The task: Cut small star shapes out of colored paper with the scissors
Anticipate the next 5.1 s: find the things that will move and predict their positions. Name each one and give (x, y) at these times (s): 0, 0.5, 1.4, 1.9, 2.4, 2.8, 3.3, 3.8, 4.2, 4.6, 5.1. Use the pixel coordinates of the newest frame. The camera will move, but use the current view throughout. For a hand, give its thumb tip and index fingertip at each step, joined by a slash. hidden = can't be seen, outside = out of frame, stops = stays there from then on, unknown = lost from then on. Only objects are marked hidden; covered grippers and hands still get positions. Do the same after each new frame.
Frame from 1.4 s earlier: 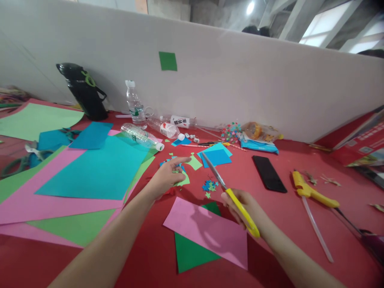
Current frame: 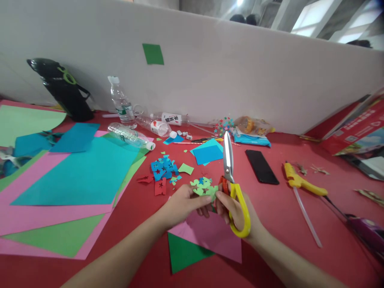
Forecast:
yellow-handled scissors: (232, 185) (219, 191) (216, 197) stops
light green paper with star cutouts: (205, 188) (179, 161) (179, 158) (176, 160) (176, 159) (176, 159) (176, 158) (177, 157) (176, 158) (175, 159) (174, 165)
left hand: (214, 197)/(212, 208) (185, 169)/(183, 173) (185, 167)/(183, 163) (187, 169)/(183, 171) (186, 169)/(184, 171) (186, 169)/(184, 171) (186, 169)/(180, 173) (185, 169)/(177, 173) (184, 168)/(178, 173) (184, 168)/(183, 171) (187, 170)/(185, 176)
right hand: (214, 190)/(219, 201) (207, 204)/(220, 206) (205, 206)/(218, 211) (205, 206)/(217, 213) (204, 206)/(218, 214) (204, 204)/(218, 215) (205, 205)/(220, 213) (206, 205)/(220, 214) (205, 205)/(219, 213) (208, 204)/(216, 215) (208, 203)/(213, 219)

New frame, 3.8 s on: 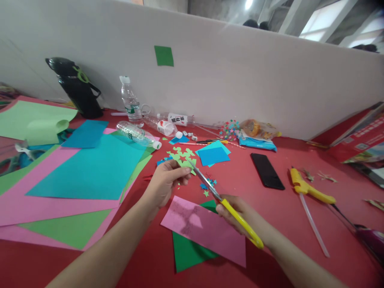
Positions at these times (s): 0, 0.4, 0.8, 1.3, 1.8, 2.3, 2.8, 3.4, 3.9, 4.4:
light green paper with star cutouts: (184, 157) (184, 158) (183, 158) (181, 164) (181, 164) (184, 157) (187, 150) (189, 152) stops
left hand: (192, 169)/(184, 173) (191, 168)/(185, 172) (191, 167)/(190, 171) (194, 169)/(192, 176) (195, 169)/(192, 175) (189, 166)/(185, 174) (188, 163)/(188, 166) (188, 164)/(186, 169) stops
right hand: (212, 205)/(225, 215) (211, 205)/(225, 214) (214, 205)/(220, 217) (214, 204)/(218, 220) stops

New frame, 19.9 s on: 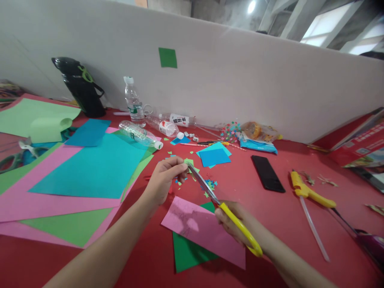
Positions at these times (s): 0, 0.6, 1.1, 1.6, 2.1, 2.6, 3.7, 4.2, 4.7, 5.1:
yellow-handled scissors: (220, 203) (220, 203) (219, 202) (219, 203) (220, 203) (220, 203) (218, 202) (223, 194) stops
light green paper with star cutouts: (190, 166) (190, 167) (191, 167) (194, 169) (195, 170) (196, 171) (197, 170) (189, 168) (182, 170) (177, 172)
right hand: (214, 208)/(222, 222) (213, 211)/(220, 222) (212, 213)/(219, 222) (210, 206)/(216, 220) (212, 209)/(219, 221) (212, 209)/(217, 221) (209, 208)/(219, 220) (215, 197)/(223, 212) (212, 198)/(225, 210) (212, 206)/(219, 212)

